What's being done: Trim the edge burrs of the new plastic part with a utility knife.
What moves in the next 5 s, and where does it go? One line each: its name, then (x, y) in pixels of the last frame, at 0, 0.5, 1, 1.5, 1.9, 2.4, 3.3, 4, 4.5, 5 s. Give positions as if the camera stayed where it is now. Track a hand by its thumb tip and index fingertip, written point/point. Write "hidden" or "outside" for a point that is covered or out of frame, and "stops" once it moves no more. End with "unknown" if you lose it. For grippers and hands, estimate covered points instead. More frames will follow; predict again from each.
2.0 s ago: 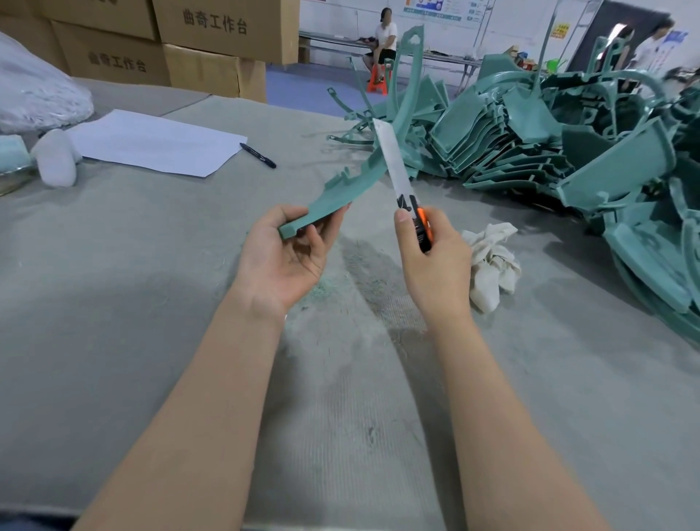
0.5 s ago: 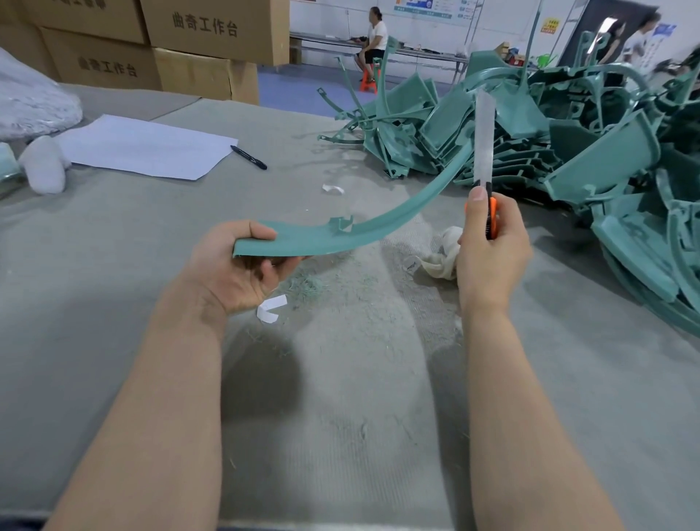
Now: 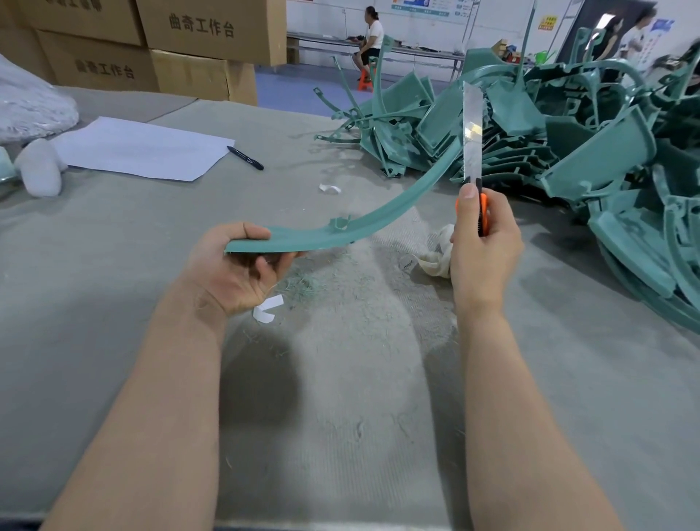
teal curved plastic part: (319, 238) (304, 213) (319, 210) (309, 204) (305, 195) (282, 179) (324, 213) (319, 211) (328, 205) (322, 213)
orange utility knife: (480, 216) (384, 238) (426, 220) (388, 232) (328, 255) (464, 225) (401, 227) (384, 231) (330, 263) (382, 229)
left hand: (272, 242)/(295, 236) (270, 231)/(304, 219) (276, 226)/(310, 219) (279, 221)/(314, 211) (274, 216)/(290, 206) (286, 209)/(286, 188) (312, 202)/(318, 195) (315, 204)/(326, 197) (317, 233)/(323, 238) (324, 209)/(337, 203)
right hand: (471, 184)/(457, 205) (356, 221)/(365, 234) (409, 198)/(408, 222) (365, 211)/(369, 225) (295, 245)/(307, 253) (453, 207)/(452, 215) (376, 209)/(380, 203) (361, 222)/(355, 234) (305, 242)/(295, 257) (354, 218)/(351, 227)

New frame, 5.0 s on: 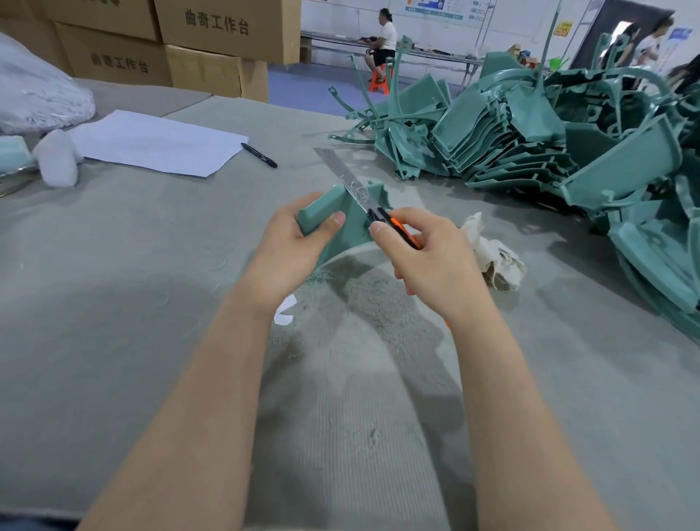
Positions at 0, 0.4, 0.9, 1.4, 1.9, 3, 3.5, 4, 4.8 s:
teal curved plastic part: (341, 214) (340, 214) (344, 201) (336, 218) (342, 217) (307, 186) (357, 174) (344, 164) (385, 191)
orange utility knife: (401, 232) (397, 232) (373, 240) (387, 236) (407, 231) (428, 234) (390, 265) (381, 269) (390, 270)
left hand: (343, 210)/(357, 204) (341, 209)/(356, 204) (333, 222)/(348, 215) (335, 214)/(345, 216) (339, 209)/(353, 203) (281, 175)/(284, 167) (321, 189)/(346, 184) (297, 185)/(313, 178) (332, 197)/(357, 195)
right hand: (374, 220)/(370, 230) (370, 221)/(365, 223) (339, 231)/(336, 224) (355, 227)/(353, 226) (372, 217)/(369, 214) (400, 219)/(406, 237) (365, 249)/(371, 253) (365, 271)/(363, 270) (372, 269)/(378, 273)

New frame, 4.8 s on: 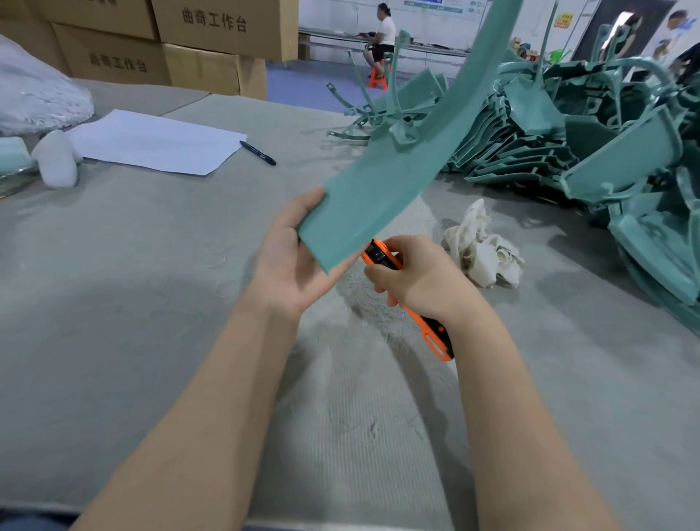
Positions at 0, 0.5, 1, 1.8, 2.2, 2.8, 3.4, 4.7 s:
teal curved plastic part: (383, 186) (299, 170) (347, 184) (378, 189) (367, 200) (353, 214) (376, 208) (307, 187)
orange utility knife: (389, 266) (424, 253) (416, 223) (370, 225) (385, 221) (411, 227) (484, 216) (421, 233)
left hand: (330, 194)/(354, 191) (249, 175)/(260, 168) (340, 188)/(350, 186) (349, 228)/(371, 235) (347, 231)/(374, 233) (336, 243)/(360, 183) (260, 214)/(268, 216) (300, 185)/(295, 181)
right hand: (371, 264)/(377, 269) (407, 245)/(407, 250) (381, 195)/(395, 217) (330, 215)/(365, 243) (357, 225)/(374, 249) (379, 219)/(388, 230) (453, 207)/(451, 202) (404, 198)/(411, 243)

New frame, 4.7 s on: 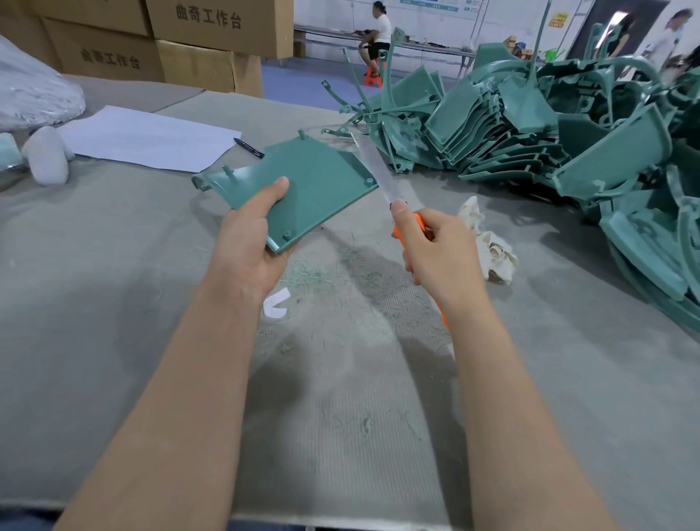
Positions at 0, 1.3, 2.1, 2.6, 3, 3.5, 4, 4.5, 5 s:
teal curved plastic part: (300, 184) (299, 185) (287, 181) (292, 181) (288, 179) (297, 178) (285, 176) (278, 161) (264, 162)
orange utility knife: (413, 230) (399, 232) (416, 223) (410, 226) (366, 244) (423, 224) (383, 236) (360, 245) (375, 233)
left hand: (292, 182)/(287, 179) (288, 183)/(284, 178) (276, 178)/(274, 176) (279, 178)/(279, 177) (276, 176)/(280, 177) (283, 174)/(280, 169) (275, 174)/(275, 171) (266, 167)/(280, 157) (253, 165)/(272, 153)
right hand: (397, 195)/(404, 241) (370, 203)/(390, 249) (388, 194)/(404, 242) (387, 196)/(394, 241) (331, 227)/(353, 263) (400, 192)/(409, 243) (356, 212)/(374, 255) (328, 228)/(357, 265) (340, 215)/(353, 252)

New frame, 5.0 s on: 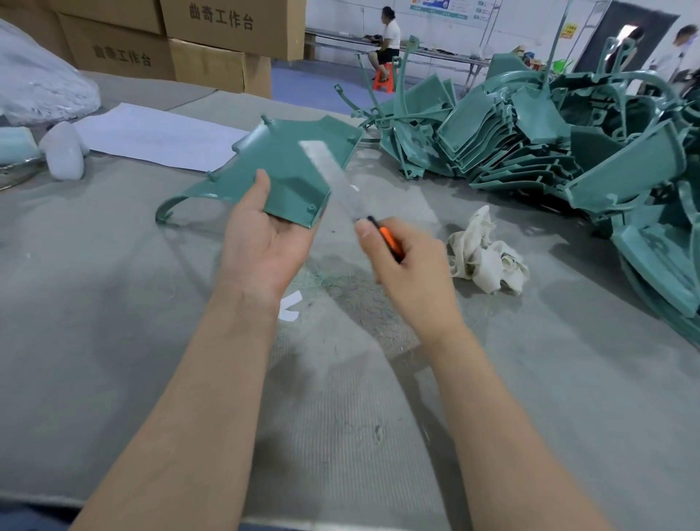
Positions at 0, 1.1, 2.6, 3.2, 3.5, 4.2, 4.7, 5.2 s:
teal curved plastic part: (282, 166) (299, 163) (289, 170) (291, 173) (328, 174) (334, 155) (370, 164) (428, 202)
orange utility knife: (390, 241) (378, 253) (392, 234) (395, 237) (452, 232) (435, 300) stops
left hand: (271, 168)/(290, 157) (281, 173)/(303, 166) (272, 168)/(281, 159) (279, 172)/(290, 163) (304, 171)/(309, 160) (325, 170)/(338, 161) (370, 186)/(379, 186) (398, 243)/(397, 198)
right hand: (357, 222)/(368, 259) (340, 237)/(357, 271) (369, 216)/(364, 216) (366, 226)/(369, 205) (433, 210)/(434, 205) (340, 225)/(343, 243) (450, 238)/(426, 230) (419, 214)/(415, 202)

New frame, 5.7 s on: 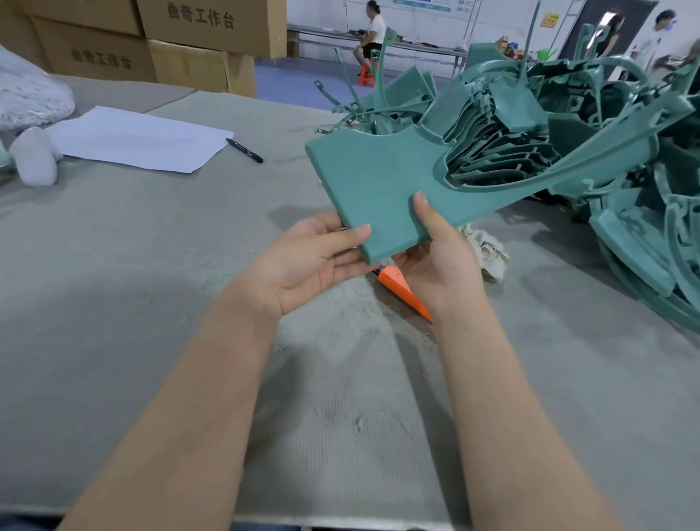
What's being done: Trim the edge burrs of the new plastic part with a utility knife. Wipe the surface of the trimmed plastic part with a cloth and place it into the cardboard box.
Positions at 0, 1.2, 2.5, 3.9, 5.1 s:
teal curved plastic part: (396, 184) (345, 191) (308, 191) (347, 212) (357, 209)
crumpled white cloth: (487, 252) (487, 252) (459, 233) (396, 196) (398, 184)
left hand: (370, 230)/(381, 219) (326, 197)/(343, 186) (302, 200)/(304, 190) (341, 188)/(359, 197) (360, 231)/(371, 218)
right hand: (408, 198)/(406, 190) (404, 183)/(380, 195) (460, 251)/(475, 237) (386, 204)/(397, 188) (397, 231)/(383, 187)

